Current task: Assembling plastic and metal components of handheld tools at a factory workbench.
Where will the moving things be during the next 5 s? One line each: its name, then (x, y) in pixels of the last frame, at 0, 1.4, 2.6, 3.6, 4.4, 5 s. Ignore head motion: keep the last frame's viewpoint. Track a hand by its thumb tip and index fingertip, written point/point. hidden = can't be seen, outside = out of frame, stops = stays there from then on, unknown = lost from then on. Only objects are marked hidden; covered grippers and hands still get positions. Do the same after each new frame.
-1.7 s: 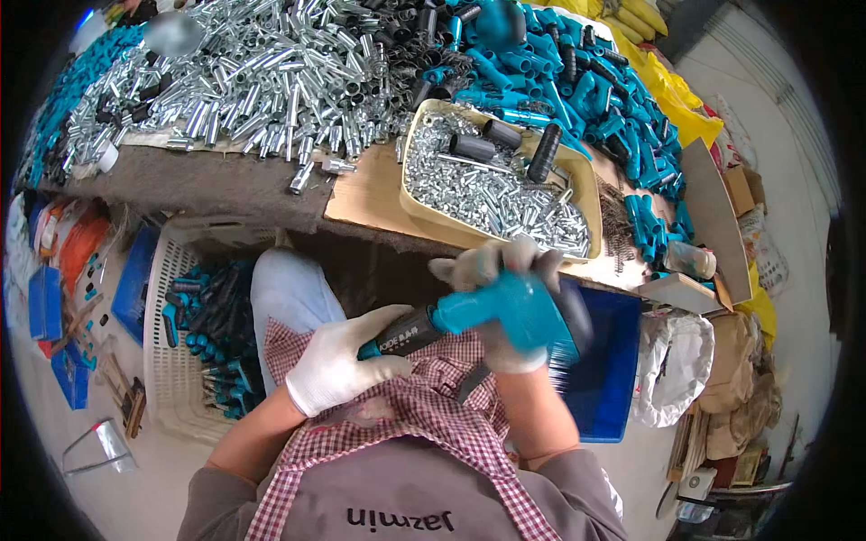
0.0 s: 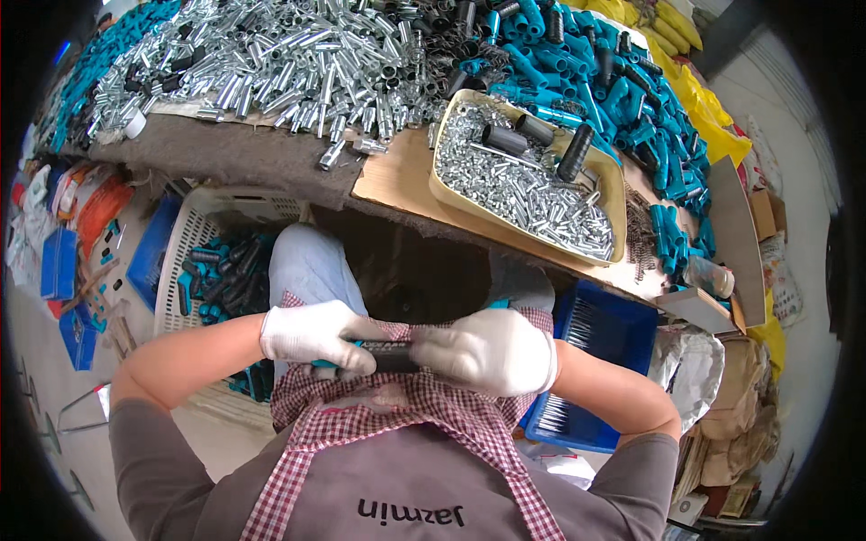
teal and black pistol-shaped tool: (419, 354) (452, 327) (434, 357) (437, 308) (437, 305) (451, 316)
short metal hose connector: (330, 156) (330, 156) (330, 156) (337, 151) (360, 222) (377, 236)
left hand: (367, 382)/(385, 363) (364, 335)/(370, 311) (365, 358)/(375, 336) (336, 160)/(325, 145) (365, 232)/(358, 215) (379, 283)/(390, 229)
right hand: (448, 381)/(418, 358) (564, 262)/(518, 229) (505, 274)/(471, 257) (415, 295)/(410, 260) (402, 302)/(417, 258) (410, 327)/(393, 292)

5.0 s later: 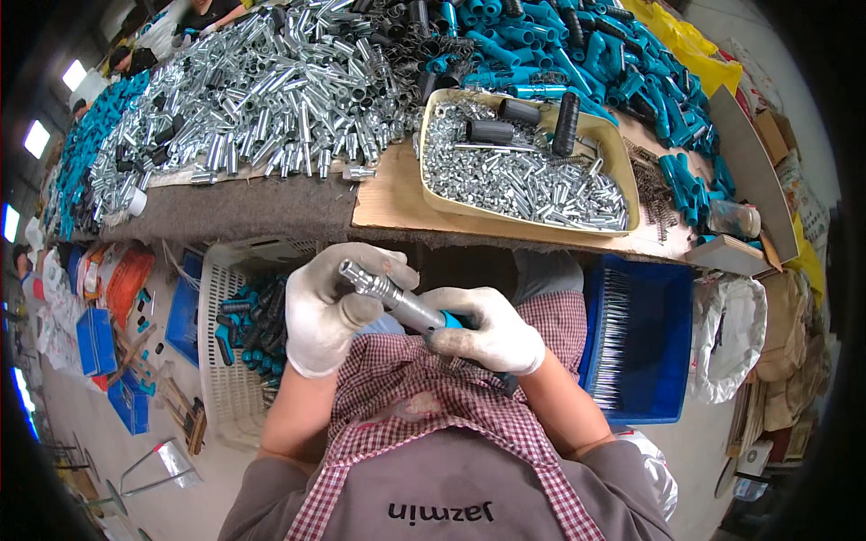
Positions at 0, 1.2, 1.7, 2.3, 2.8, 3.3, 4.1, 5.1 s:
teal and black pistol-shaped tool: (463, 329) (467, 366) (475, 330) (475, 329) (474, 329) (481, 329) (425, 325) hidden
short metal hose connector: (360, 277) (369, 336) (376, 307) (380, 313) (378, 313) (389, 314) hidden hidden
left hand: (376, 318)/(384, 258) (353, 375)/(389, 330) (393, 339)/(390, 303) (395, 336)/(403, 308) (395, 343)/(400, 317) (408, 348)/(416, 320) (424, 345)/(422, 315) (441, 326)/(434, 315)
right hand: (427, 346)/(408, 313) (436, 370)/(415, 367) (442, 346)/(442, 314) (445, 344)/(447, 315) (446, 343)/(447, 312) (452, 348)/(450, 316) (434, 302)/(433, 292) (434, 288)/(435, 279)

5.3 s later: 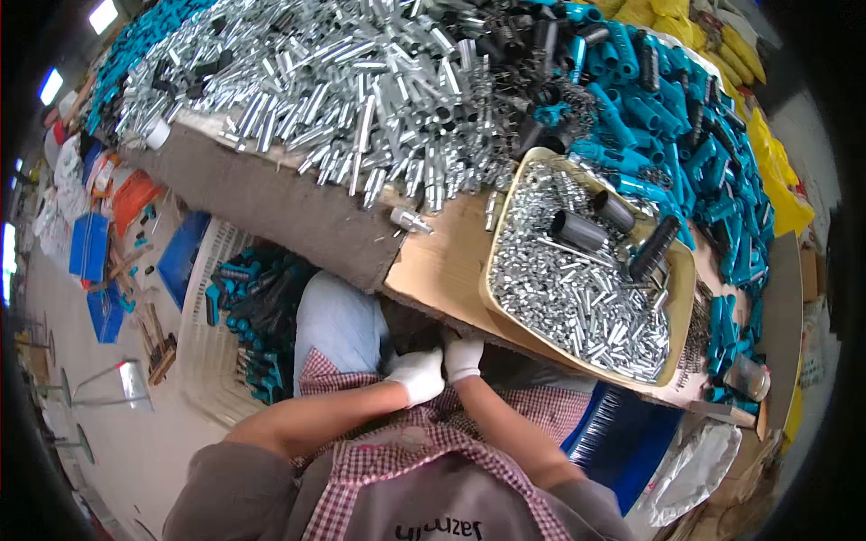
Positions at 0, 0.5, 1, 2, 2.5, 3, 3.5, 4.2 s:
metal tube body with lever: hidden hidden hidden hidden hidden hidden (521, 236) (445, 420)
left hand: (437, 372)/(435, 359) (442, 372)/(439, 360) (426, 371)/(430, 334) (289, 290)/(286, 282) (351, 192)/(348, 175) (386, 146)/(383, 136) (379, 132)/(364, 105) (404, 460)/(441, 396)
right hand: (443, 326)/(447, 317) (448, 327)/(452, 317) (497, 346)/(499, 331) (454, 362)/(449, 355) (505, 266)/(506, 252) (500, 255)/(517, 226) (507, 255)/(528, 224) (446, 438)/(456, 396)

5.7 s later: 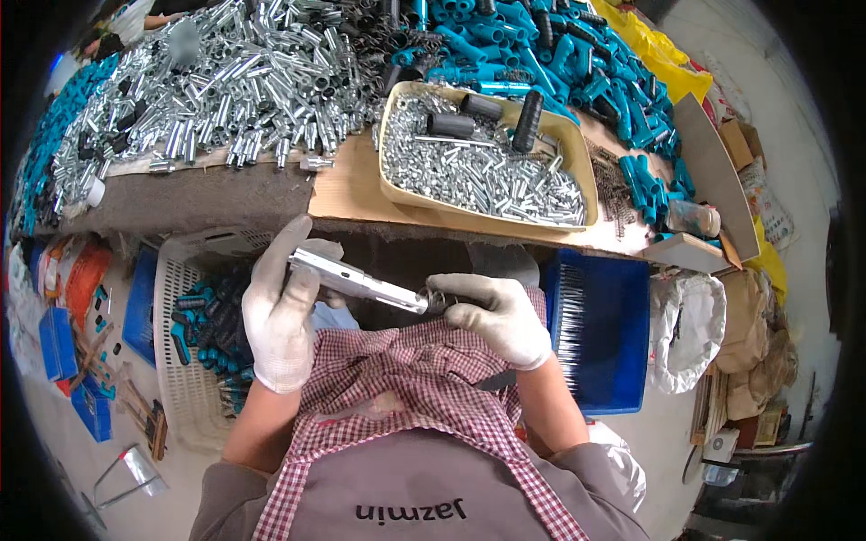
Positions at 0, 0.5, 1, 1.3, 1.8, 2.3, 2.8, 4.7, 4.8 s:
metal tube body with lever: (363, 283) (402, 316) (407, 335) (389, 325) (397, 328) (386, 331) (380, 317) (386, 337) (387, 336)
dark coil spring: (434, 298) (460, 314) hidden hidden hidden hidden hidden hidden hidden
thin metal rod: hidden hidden hidden hidden hidden hidden (573, 333) (441, 314) (442, 311)
left hand: (292, 261)/(292, 222) (381, 339)/(382, 297) (398, 355)/(406, 331) (376, 338)/(379, 316) (383, 340)/(387, 320) (376, 344)/(377, 321) (374, 336)/(369, 312) (378, 359)/(377, 330) (377, 360)/(375, 332)
right hand: (450, 314)/(437, 278) (435, 337)/(431, 282) (555, 304)/(555, 285) (565, 358)/(564, 354) (549, 389)/(549, 388) (549, 399)/(551, 398) (569, 336)/(565, 329) (432, 331)/(428, 312) (431, 332)/(426, 312)

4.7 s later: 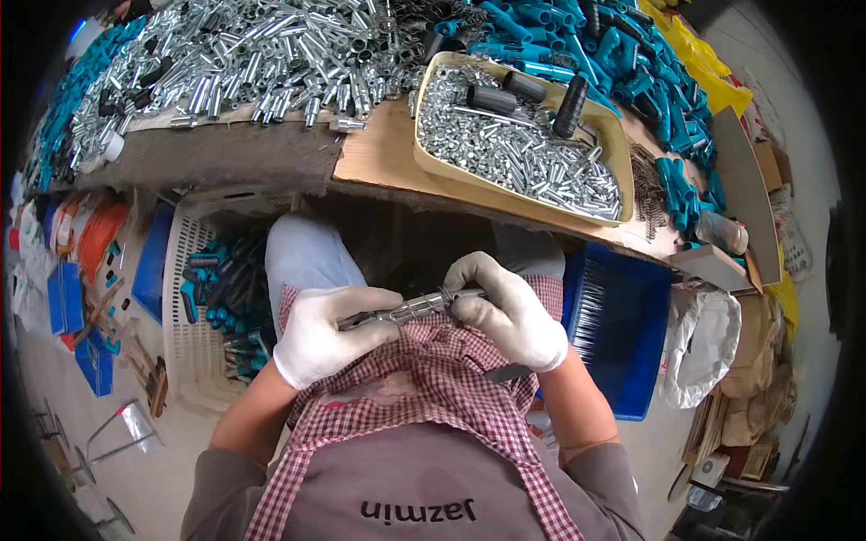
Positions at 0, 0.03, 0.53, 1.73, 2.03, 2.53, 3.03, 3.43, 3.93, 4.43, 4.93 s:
metal tube body with lever: (403, 311) (404, 310) (408, 310) (396, 284) (417, 290) (405, 314) (389, 342) (398, 330) (410, 313) hidden hidden
teal plastic sleeve housing: hidden hidden hidden (637, 98) (581, 146) (489, 300) (440, 333) (424, 335) (427, 309) (399, 308) (409, 314)
left hand: (392, 334)/(394, 303) (390, 334)/(392, 304) (405, 331)/(403, 302) (386, 304)/(382, 279) (397, 314)/(395, 282) (391, 334)/(389, 299) (408, 367)/(416, 316) (443, 359)/(448, 311) (422, 343)/(423, 291) (409, 331)/(402, 293) (409, 338)/(405, 301)
right hand: (453, 310)/(450, 289) (451, 310)/(447, 289) (462, 284)/(409, 267) (645, 87)/(656, 81) (566, 161)/(577, 151) (502, 318)/(493, 284) (451, 345)/(438, 311) (438, 342)/(418, 297) (528, 155)/(532, 148) (424, 308)/(418, 297) (432, 314)/(432, 284)

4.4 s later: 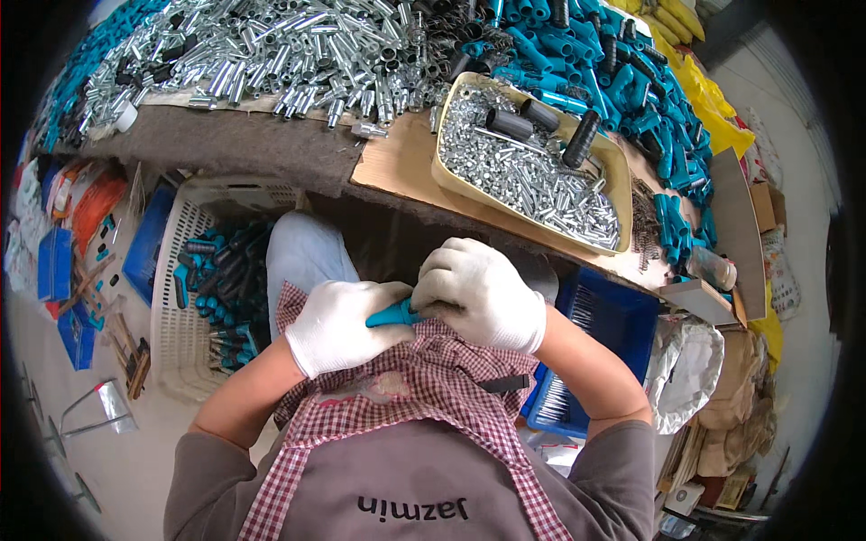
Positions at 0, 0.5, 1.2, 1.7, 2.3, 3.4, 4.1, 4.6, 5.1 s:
metal tube body with lever: hidden hidden hidden (376, 328) (415, 283) (411, 291) hidden hidden (412, 269)
teal plastic sleeve housing: (403, 314) (411, 320) (420, 318) (421, 317) (431, 278) (424, 287) (403, 308) (437, 295) (427, 261)
left hand: (410, 337)/(406, 299) (409, 344)/(408, 307) (402, 351)/(411, 302) (404, 352)/(414, 303) (384, 305)/(404, 259) (395, 315)/(410, 249) (400, 336)/(404, 259) (405, 324)/(419, 286) (401, 297)/(406, 257)
right hand: (428, 315)/(425, 304) (433, 322)/(435, 293) (429, 341)/(435, 320) (428, 338)/(433, 319) (456, 232)/(444, 228) (455, 249)/(450, 239) (427, 325)/(411, 288) (496, 186)/(498, 181) (526, 181)/(526, 177)

